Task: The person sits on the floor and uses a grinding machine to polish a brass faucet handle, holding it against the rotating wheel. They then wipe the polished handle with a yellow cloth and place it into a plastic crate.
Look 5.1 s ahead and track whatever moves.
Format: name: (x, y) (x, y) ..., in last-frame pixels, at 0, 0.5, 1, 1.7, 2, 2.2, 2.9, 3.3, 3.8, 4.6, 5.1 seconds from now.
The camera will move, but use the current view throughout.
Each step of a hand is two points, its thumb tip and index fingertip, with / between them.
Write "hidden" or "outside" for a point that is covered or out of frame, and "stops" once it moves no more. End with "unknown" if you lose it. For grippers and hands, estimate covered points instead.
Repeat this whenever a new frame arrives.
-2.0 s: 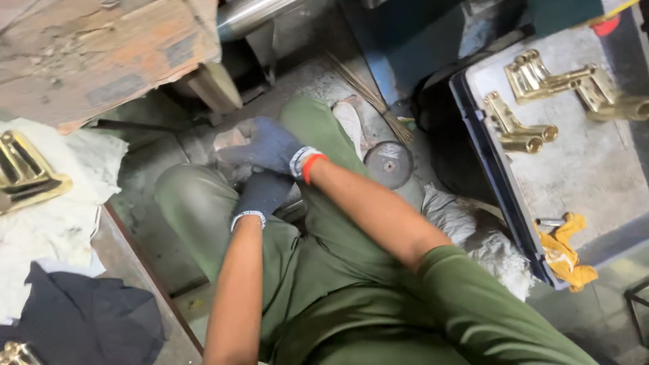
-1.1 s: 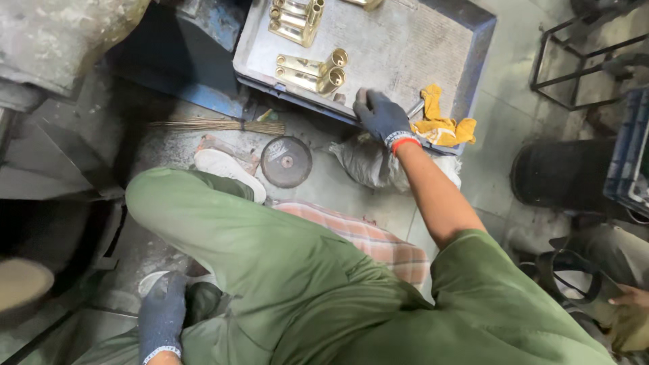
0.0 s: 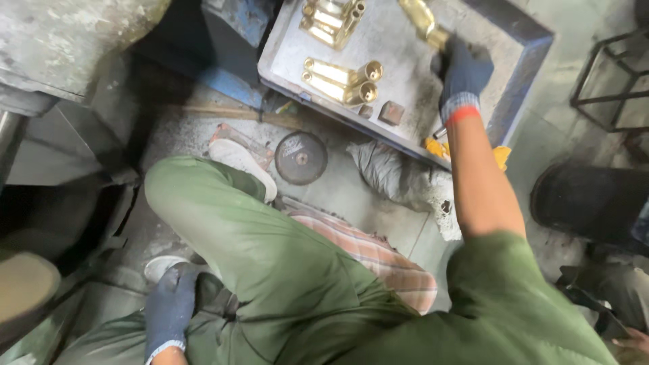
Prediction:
brass faucet body with flat spout: (438, 36) (183, 345) outside outside outside outside outside (31, 337) (40, 327) (22, 354) (13, 347)
left hand: (188, 269)/(184, 268) (200, 342)/(203, 292) outside outside/(120, 358) (220, 330)/(173, 335) (225, 344)/(182, 343) (138, 340)/(140, 327) (49, 312)/(58, 300) (46, 303)/(68, 297) (49, 326)/(36, 311) (45, 322)/(40, 308)
right hand: (450, 38)/(454, 45) (274, 236)/(275, 223) (234, 321)/(211, 321) (180, 290)/(176, 298) (185, 311)/(180, 298) (222, 349)/(167, 309) (167, 268)/(147, 265) (90, 226)/(89, 228) (80, 223)/(96, 233) (92, 236)/(98, 242) (93, 236)/(104, 245)

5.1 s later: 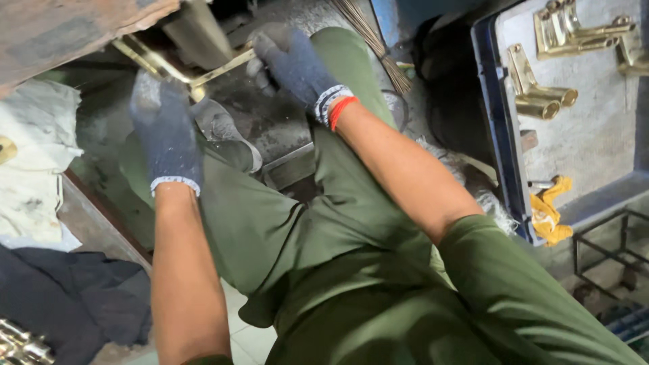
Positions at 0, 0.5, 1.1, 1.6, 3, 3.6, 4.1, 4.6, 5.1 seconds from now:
brass faucet body with flat spout: (190, 79) (198, 76) (184, 112) (240, 212) (178, 103) (170, 78) (237, 198) (249, 219) (185, 96)
left hand: (173, 77)/(169, 60) (180, 74)/(178, 63) (184, 125)/(172, 108) (239, 223)/(191, 204) (175, 118)/(142, 100) (175, 75)/(159, 91) (246, 226)/(194, 216) (263, 245)/(205, 232) (159, 103)/(142, 104)
right hand: (256, 37)/(254, 53) (259, 36)/(258, 53) (251, 58)/(244, 70) (323, 166)/(301, 152) (252, 52)/(233, 50) (232, 42)/(235, 52) (303, 131)/(281, 119) (324, 152)/(299, 141) (253, 49)/(241, 58)

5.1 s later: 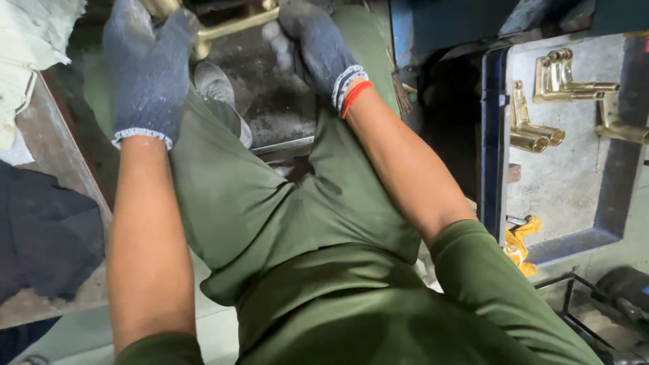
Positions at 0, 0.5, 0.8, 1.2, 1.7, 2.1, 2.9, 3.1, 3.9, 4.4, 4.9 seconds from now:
brass faucet body with flat spout: (208, 30) (222, 70) (238, 147) (254, 154) (276, 181) (267, 98) (258, 54) (256, 51) (290, 155) (259, 40) (270, 32)
left hand: (183, 21)/(164, 19) (216, 82)/(185, 55) (235, 165)/(201, 134) (251, 175)/(216, 135) (255, 202)/(242, 167) (240, 117)/(252, 120) (228, 33)/(238, 39) (229, 31)/(238, 38) (266, 176)/(266, 146) (236, 29)/(250, 32) (236, 25)/(254, 21)
right hand: (286, 11)/(272, 17) (298, 38)/(286, 42) (334, 100)/(309, 92) (356, 122)/(330, 98) (359, 118)/(326, 108) (282, 32)/(261, 39) (269, 33)/(263, 31) (272, 35)/(271, 31) (302, 95)/(285, 72) (271, 24)/(265, 12) (278, 45)/(261, 25)

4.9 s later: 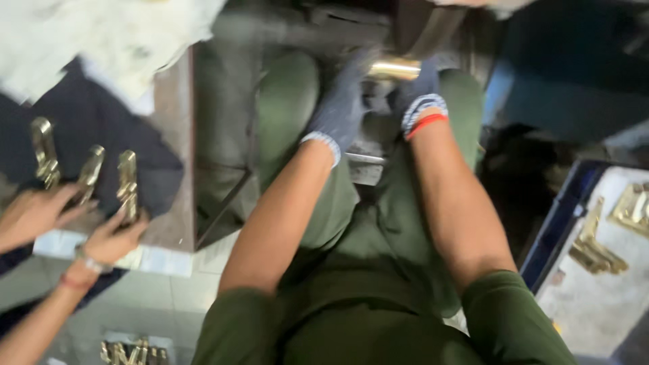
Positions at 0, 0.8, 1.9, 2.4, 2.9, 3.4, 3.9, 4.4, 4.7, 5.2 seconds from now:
brass faucet body with flat spout: (390, 69) (389, 107) (383, 103) (390, 103) (398, 95) (335, 103) (343, 99) (349, 106) (352, 114) (371, 125)
left hand: (367, 59)/(383, 57) (369, 115)/(376, 121) (364, 112)/(374, 116) (360, 130)/(371, 130) (354, 121)/(363, 124) (323, 104)/(338, 108) (324, 108)/(342, 108) (331, 106)/(349, 106) (342, 117)/(357, 118) (358, 124)/(368, 126)
right hand: (389, 78)/(382, 56) (393, 93)/(390, 86) (384, 96)/(372, 94) (390, 92)/(380, 90) (395, 108)/(383, 96) (442, 59)/(437, 69) (18, 217)/outside (113, 182)/(80, 169) (331, 154)/(324, 130) (426, 166)/(421, 155)

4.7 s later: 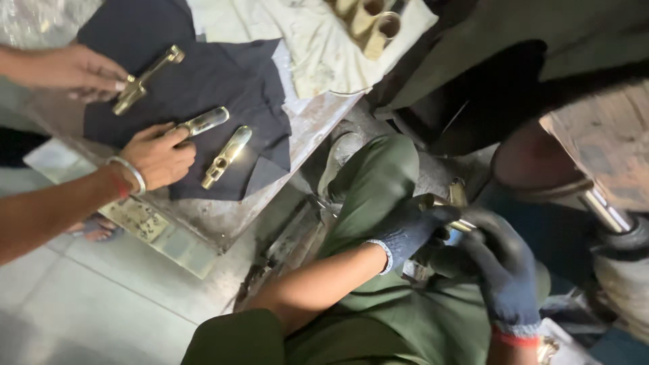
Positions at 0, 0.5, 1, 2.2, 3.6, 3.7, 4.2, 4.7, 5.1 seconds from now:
brass faucet body with flat spout: (455, 213) (459, 225) (444, 246) (471, 308) (464, 187) (469, 183) (469, 280) (477, 267) (491, 206)
left hand: (451, 212)/(452, 216) (456, 221)/(451, 225) (425, 245)/(428, 245) (444, 337)/(456, 292) (462, 198)/(456, 185) (470, 198)/(458, 187) (462, 308)/(460, 288) (463, 262)/(452, 269) (480, 209)/(475, 216)
right hand: (465, 237)/(462, 218) (473, 271)/(468, 261) (487, 260)/(479, 258) (480, 338)/(486, 319) (471, 199)/(463, 204) (471, 195)/(463, 201) (449, 285)/(435, 273) (461, 288)/(482, 264) (484, 226)/(497, 211)

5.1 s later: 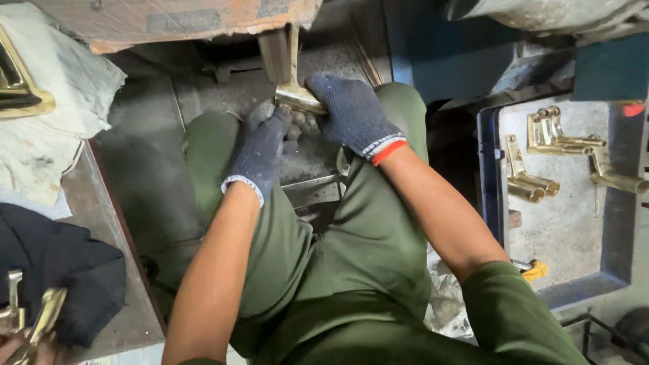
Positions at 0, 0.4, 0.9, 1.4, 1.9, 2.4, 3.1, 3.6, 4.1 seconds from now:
brass faucet body with flat spout: (296, 91) (294, 93) (327, 184) (353, 229) (323, 192) (289, 108) (292, 111) (293, 102) (306, 149)
left hand: (286, 108)/(294, 116) (281, 106)/(287, 124) (315, 211)/(319, 196) (268, 240)/(280, 189) (277, 157)/(283, 135) (281, 103)/(289, 98) (259, 100)/(274, 99) (256, 77)/(281, 75) (252, 113)/(269, 108)
right hand: (315, 113)/(307, 88) (314, 114)/(307, 94) (333, 219)/(336, 178) (349, 265)/(354, 227) (320, 235)/(321, 199) (295, 136)/(295, 115) (288, 154)/(286, 138) (283, 139)/(283, 119) (299, 181)/(291, 168)

